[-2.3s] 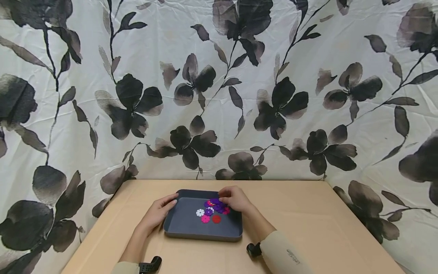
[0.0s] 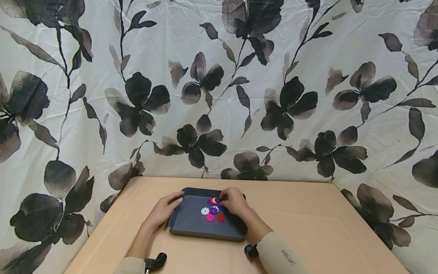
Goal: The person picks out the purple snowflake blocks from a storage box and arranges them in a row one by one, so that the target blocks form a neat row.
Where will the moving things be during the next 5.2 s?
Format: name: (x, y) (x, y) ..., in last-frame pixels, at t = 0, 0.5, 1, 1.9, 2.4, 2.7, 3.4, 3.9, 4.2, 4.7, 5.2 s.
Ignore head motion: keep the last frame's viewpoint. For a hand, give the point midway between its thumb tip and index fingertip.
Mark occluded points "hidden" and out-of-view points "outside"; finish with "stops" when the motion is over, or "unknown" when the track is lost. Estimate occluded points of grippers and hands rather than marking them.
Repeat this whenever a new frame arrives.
purple snowflake block: (219, 201) (229, 193) (246, 191) (255, 206) stops
right hand: (218, 202) (228, 194) (245, 193) (254, 207) (252, 202) (243, 194) (226, 195) (221, 198) (221, 198) (221, 201) (222, 201)

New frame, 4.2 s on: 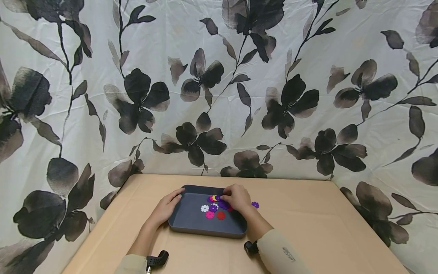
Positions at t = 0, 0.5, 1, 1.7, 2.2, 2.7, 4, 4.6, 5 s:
purple snowflake block: (220, 198) (221, 198) (222, 199) (229, 194) (239, 191) (255, 189) (263, 205) stops
right hand: (221, 196) (221, 199) (221, 200) (228, 194) (240, 191) (256, 191) (264, 205) (264, 199) (254, 191)

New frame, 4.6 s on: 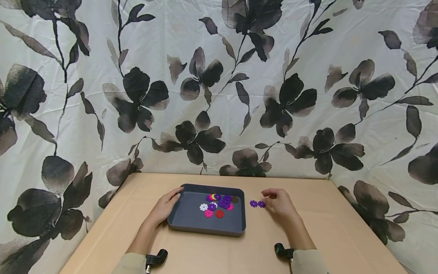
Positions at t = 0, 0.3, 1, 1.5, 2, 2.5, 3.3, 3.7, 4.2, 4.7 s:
right hand: (262, 198) (253, 190) (229, 194) (225, 198) (224, 197) (224, 200) stops

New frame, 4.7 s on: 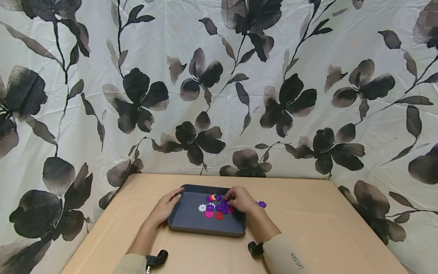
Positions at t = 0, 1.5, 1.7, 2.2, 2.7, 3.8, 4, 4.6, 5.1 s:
purple snowflake block: (225, 201) (257, 192) (262, 193) (270, 200) (270, 203) hidden hidden (270, 205) (270, 205)
right hand: (225, 202) (256, 193) (261, 194) (269, 203) (269, 205) (250, 191) (239, 194) (223, 202) (222, 205)

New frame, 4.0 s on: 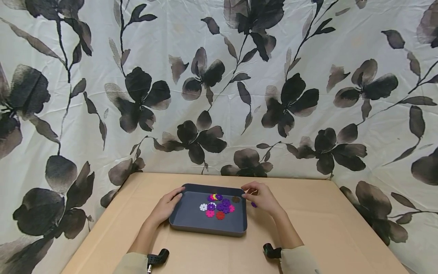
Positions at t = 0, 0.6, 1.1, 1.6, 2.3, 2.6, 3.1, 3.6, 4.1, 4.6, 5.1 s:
purple snowflake block: hidden hidden hidden (226, 205) (227, 204) (229, 203) (234, 195) (246, 189) (264, 191) (277, 198) (279, 201)
right hand: (241, 194) (224, 201) (223, 204) (224, 206) (224, 207) (225, 203) (232, 196) (245, 191) (263, 193) (276, 200) (278, 204)

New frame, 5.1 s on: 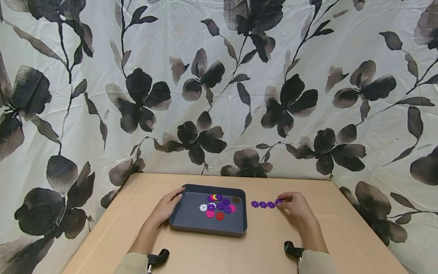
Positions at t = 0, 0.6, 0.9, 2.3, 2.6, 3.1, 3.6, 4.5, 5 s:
right hand: (277, 204) (278, 206) (279, 205) (233, 199) (227, 203) (223, 208) (224, 211) (224, 212) (227, 208)

